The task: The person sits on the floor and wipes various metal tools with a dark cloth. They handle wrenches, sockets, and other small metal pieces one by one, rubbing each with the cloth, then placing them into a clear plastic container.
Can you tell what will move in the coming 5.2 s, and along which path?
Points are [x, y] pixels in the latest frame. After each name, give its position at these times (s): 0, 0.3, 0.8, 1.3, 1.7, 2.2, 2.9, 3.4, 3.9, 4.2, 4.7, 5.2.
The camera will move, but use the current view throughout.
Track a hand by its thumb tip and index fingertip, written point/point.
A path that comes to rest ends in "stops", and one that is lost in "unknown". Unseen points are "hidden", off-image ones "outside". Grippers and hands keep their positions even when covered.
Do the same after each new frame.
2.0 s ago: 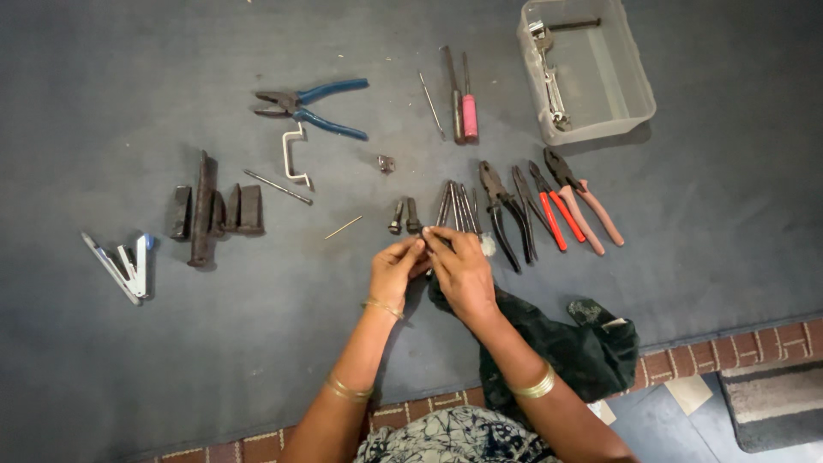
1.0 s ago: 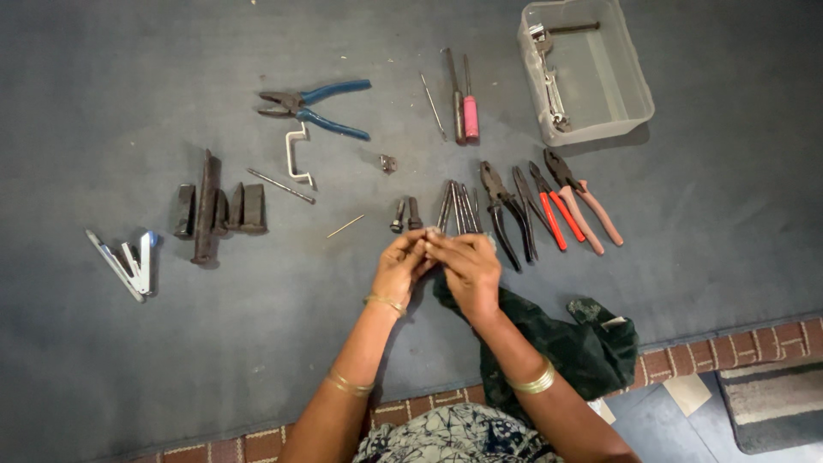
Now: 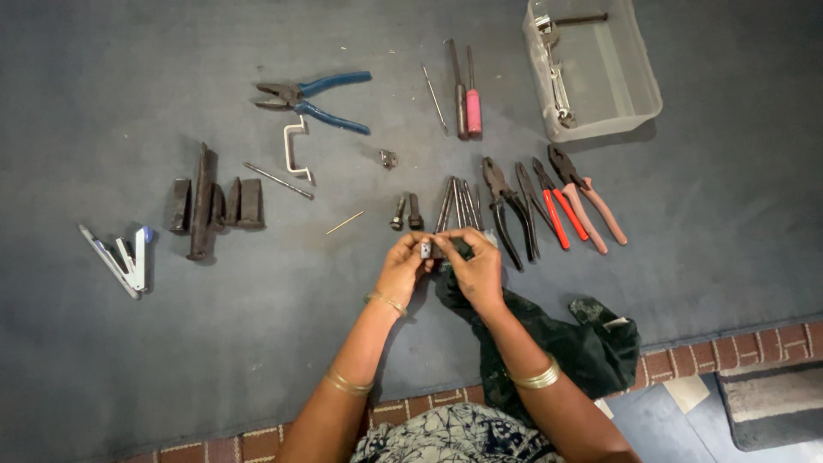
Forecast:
dark green cloth: [553, 343] [553, 343] [552, 343] [548, 340] [522, 326] [502, 300] [496, 301] [498, 319] [511, 338] [538, 341] [550, 345] [548, 340]
small shiny metal piece: [427, 250] [428, 249] [428, 248] [433, 223] [549, 66] [541, 10] outside [538, 21] stops
small dark metal fitting: [387, 158] [387, 158] [387, 158] [387, 158] [387, 158] [387, 158] [387, 158] [383, 161] [409, 228] [410, 222] [410, 230] [416, 241]
left hand: [425, 242]/[432, 241] [426, 243]/[433, 241] [425, 240]/[430, 238] [423, 238]/[418, 215] [431, 231]/[426, 221] [431, 223]/[429, 222] [426, 222]/[423, 221] [424, 233]/[422, 232] [420, 245]/[405, 222] [409, 237]/[396, 217] [415, 245]/[409, 223] [420, 252]/[411, 221]
right hand: [435, 243]/[440, 237] [437, 241]/[440, 238] [442, 237]/[439, 231] [434, 244]/[438, 216] [544, 90]/[559, 69] [540, 29]/[555, 24] [533, 17]/[539, 8] [372, 170]/[370, 145] [418, 234]/[422, 228] [425, 239]/[425, 235] [428, 246]/[433, 225] [424, 238]/[429, 231]

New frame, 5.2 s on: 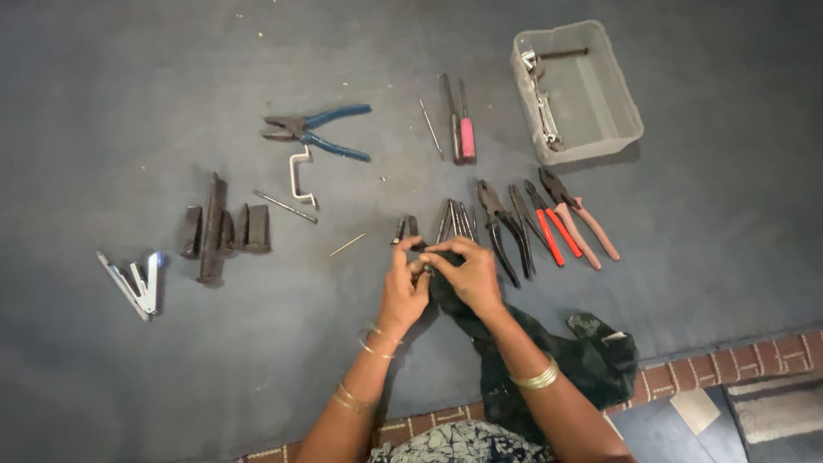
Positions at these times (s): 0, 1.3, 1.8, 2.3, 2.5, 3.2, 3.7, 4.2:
small dark metal fitting: [422, 261] [437, 267] [433, 265] [430, 264] [432, 265] [421, 252] stops
left hand: [425, 272]/[416, 241] [433, 269]/[431, 254] [427, 264]/[422, 252] [424, 263]/[418, 248] [428, 265]/[419, 247] [426, 258]/[415, 239] [417, 248]/[414, 240] [418, 253]/[413, 246]

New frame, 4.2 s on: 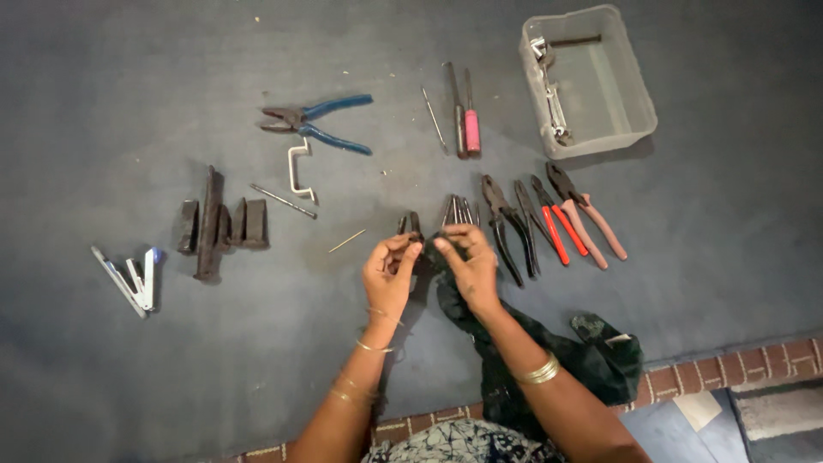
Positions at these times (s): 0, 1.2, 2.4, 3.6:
small dark metal fitting: [417, 239] [424, 243] [431, 253] [429, 252]
left hand: [416, 245]/[411, 239] [428, 253]/[419, 243] [430, 260]/[424, 251] [430, 259]/[426, 243]

